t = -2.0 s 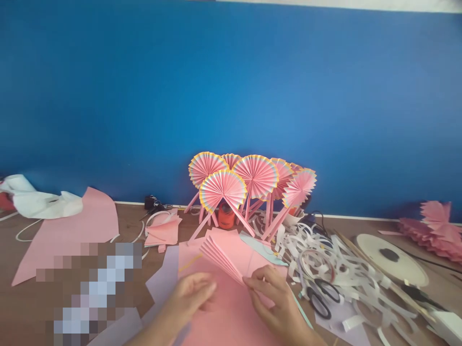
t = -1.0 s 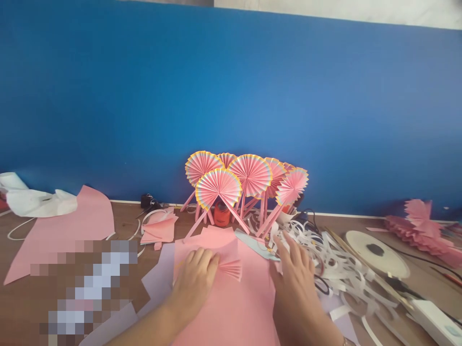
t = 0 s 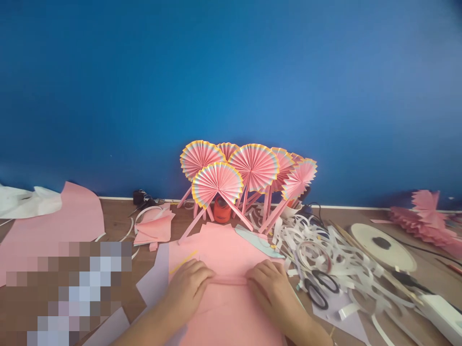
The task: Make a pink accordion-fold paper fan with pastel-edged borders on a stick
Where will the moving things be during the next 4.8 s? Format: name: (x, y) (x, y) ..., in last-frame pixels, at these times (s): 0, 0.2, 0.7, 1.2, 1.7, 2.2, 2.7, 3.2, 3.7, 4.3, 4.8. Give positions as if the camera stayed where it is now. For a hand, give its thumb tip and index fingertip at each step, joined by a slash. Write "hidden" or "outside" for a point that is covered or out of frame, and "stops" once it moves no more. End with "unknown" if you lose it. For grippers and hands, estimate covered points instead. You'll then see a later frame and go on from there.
pink pleated paper with pastel edges: (229, 280) (229, 278) (227, 276) (228, 276) (224, 277) (225, 261) (211, 246) (233, 273) (229, 276) (227, 271) (226, 271)
left hand: (206, 277)/(217, 282) (205, 272)/(218, 276) (205, 269)/(211, 277) (201, 272)/(215, 274) (192, 272)/(210, 281) (214, 277)/(217, 270) (201, 256)/(211, 251) (208, 280)/(217, 282) (206, 271)/(216, 272) (204, 265)/(213, 267) (203, 266)/(211, 267)
right hand: (254, 280)/(247, 285) (253, 276)/(244, 279) (255, 275)/(249, 281) (255, 275)/(248, 277) (259, 284)/(239, 278) (260, 281)/(248, 279) (268, 272)/(264, 255) (249, 279)/(241, 284) (251, 276)/(245, 283) (250, 270)/(241, 276) (253, 272)/(246, 276)

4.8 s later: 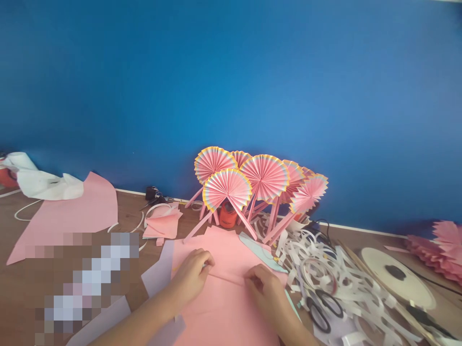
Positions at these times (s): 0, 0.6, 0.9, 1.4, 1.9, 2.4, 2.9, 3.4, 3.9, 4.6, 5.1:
pink pleated paper with pastel edges: (227, 276) (229, 277) (222, 275) (222, 261) (237, 276) (232, 282) (230, 276) (231, 275) (236, 274) (236, 254) (232, 262)
left hand: (205, 267)/(213, 270) (213, 271)/(225, 275) (193, 258)/(210, 258) (230, 268)/(232, 280) (220, 282)/(228, 277) (214, 279)/(224, 286) (210, 268)/(218, 275) (208, 268)/(219, 273) (221, 276)/(227, 274) (233, 263)/(229, 276) (236, 267)/(230, 271)
right hand: (253, 281)/(246, 284) (252, 288)/(236, 284) (257, 292)/(242, 288) (247, 298)/(235, 291) (251, 288)/(239, 284) (257, 294)/(238, 287) (256, 280)/(249, 281) (256, 277)/(251, 281) (255, 276)/(249, 281) (225, 256)/(225, 271) (247, 235)/(240, 243)

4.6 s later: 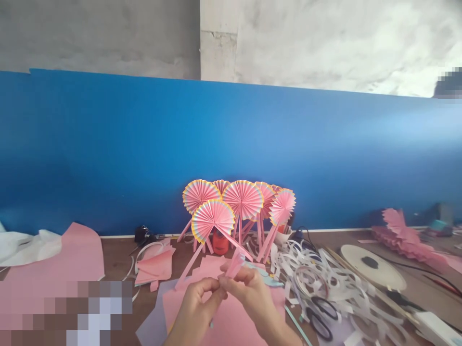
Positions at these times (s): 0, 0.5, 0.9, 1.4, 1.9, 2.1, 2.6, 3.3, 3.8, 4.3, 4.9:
pink pleated paper with pastel edges: (230, 274) (227, 283) (215, 271) (211, 265) (204, 261) (195, 255) (191, 253) (211, 277) (213, 283) (201, 279) (195, 267)
thin tying thread: hidden hidden hidden hidden hidden hidden hidden (243, 260) (226, 279) (223, 263) (210, 251)
left hand: (228, 282)/(227, 300) (231, 286)/(227, 295) (219, 271)/(215, 281) (213, 263)/(212, 273) (205, 256)/(204, 266) (196, 250)/(193, 252) (190, 250)/(188, 247) (214, 268)/(220, 261) (217, 276)/(213, 280) (208, 270)/(205, 273) (200, 258)/(197, 264)
right hand: (220, 277)/(222, 293) (235, 253)/(231, 263) (216, 287)/(217, 285) (222, 288)/(226, 302) (225, 291)/(223, 288) (259, 257)/(255, 266) (260, 267)/(262, 267) (250, 275)/(251, 277) (233, 282)/(228, 283) (234, 266)/(230, 274) (221, 249)/(215, 250)

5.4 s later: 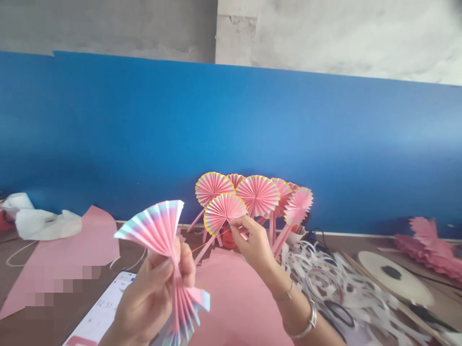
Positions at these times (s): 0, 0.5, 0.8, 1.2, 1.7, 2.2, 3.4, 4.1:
pink pleated paper with pastel edges: (174, 264) (166, 269) (213, 267) (221, 275) (226, 255) (244, 298) (229, 269) (213, 256)
thin tying thread: (225, 227) (246, 255) (251, 260) (230, 273) (232, 273) (237, 284) (231, 267) (226, 263)
left hand: (175, 258)/(172, 267) (168, 259)/(166, 260) (219, 258)/(217, 259) (227, 268)/(224, 273) (219, 266)/(224, 260) (227, 293)/(236, 298) (235, 264)/(234, 262) (218, 250)/(216, 249)
right hand: (235, 228)/(229, 228) (251, 247)/(246, 249) (283, 274)/(265, 262) (233, 277)/(227, 276) (249, 280)/(243, 289) (244, 276)/(241, 286) (230, 267)/(235, 272) (237, 269)/(238, 282)

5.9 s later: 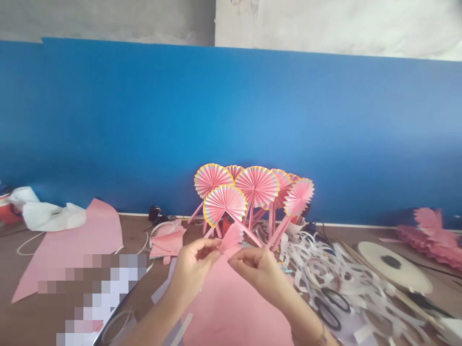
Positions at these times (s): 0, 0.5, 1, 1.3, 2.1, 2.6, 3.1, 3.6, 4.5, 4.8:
pink pleated paper with pastel edges: (225, 246) (227, 250) (222, 246) (219, 241) (244, 299) (220, 236) (234, 284) (233, 256) (225, 251) (225, 253)
thin tying thread: (225, 257) (229, 252) (226, 248) (224, 247) (239, 274) (222, 252) (228, 275) (229, 260) (227, 253) (228, 255)
left hand: (221, 249)/(221, 245) (229, 250)/(227, 255) (223, 245)/(220, 257) (218, 242)/(216, 250) (230, 283)/(235, 296) (210, 244)/(212, 249) (218, 275)/(220, 290) (226, 257)/(226, 265) (227, 251)/(227, 263) (227, 249)/(226, 265)
right hand: (228, 263)/(228, 268) (230, 248)/(232, 257) (228, 251)/(229, 257) (233, 255)/(231, 263) (243, 265)/(243, 271) (236, 261)/(232, 269) (233, 263)/(233, 278) (241, 261)/(243, 266) (234, 256)/(230, 262) (235, 257)/(232, 266)

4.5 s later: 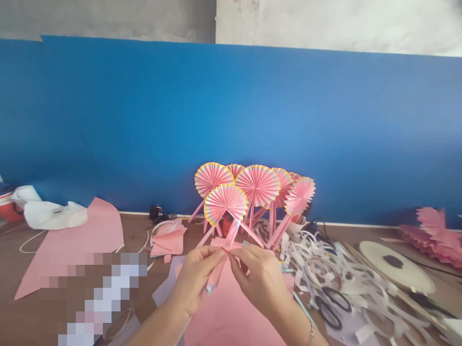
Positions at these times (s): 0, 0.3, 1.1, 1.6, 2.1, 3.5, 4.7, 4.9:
pink pleated paper with pastel edges: (226, 250) (226, 251) (215, 241) (227, 253) (237, 259) (214, 239) (230, 247) (236, 255)
left hand: (227, 249)/(228, 261) (227, 248)/(226, 263) (216, 240)/(216, 246) (215, 260)/(221, 270) (229, 261)/(227, 267) (216, 238)/(215, 243) (223, 255)/(229, 254) (233, 258)/(232, 250)
right hand: (235, 255)/(230, 261) (236, 256)/(232, 265) (244, 250)/(238, 255) (238, 255)/(236, 266) (235, 255)/(238, 266) (240, 245)/(239, 250) (233, 248)/(230, 258) (231, 252)/(232, 261)

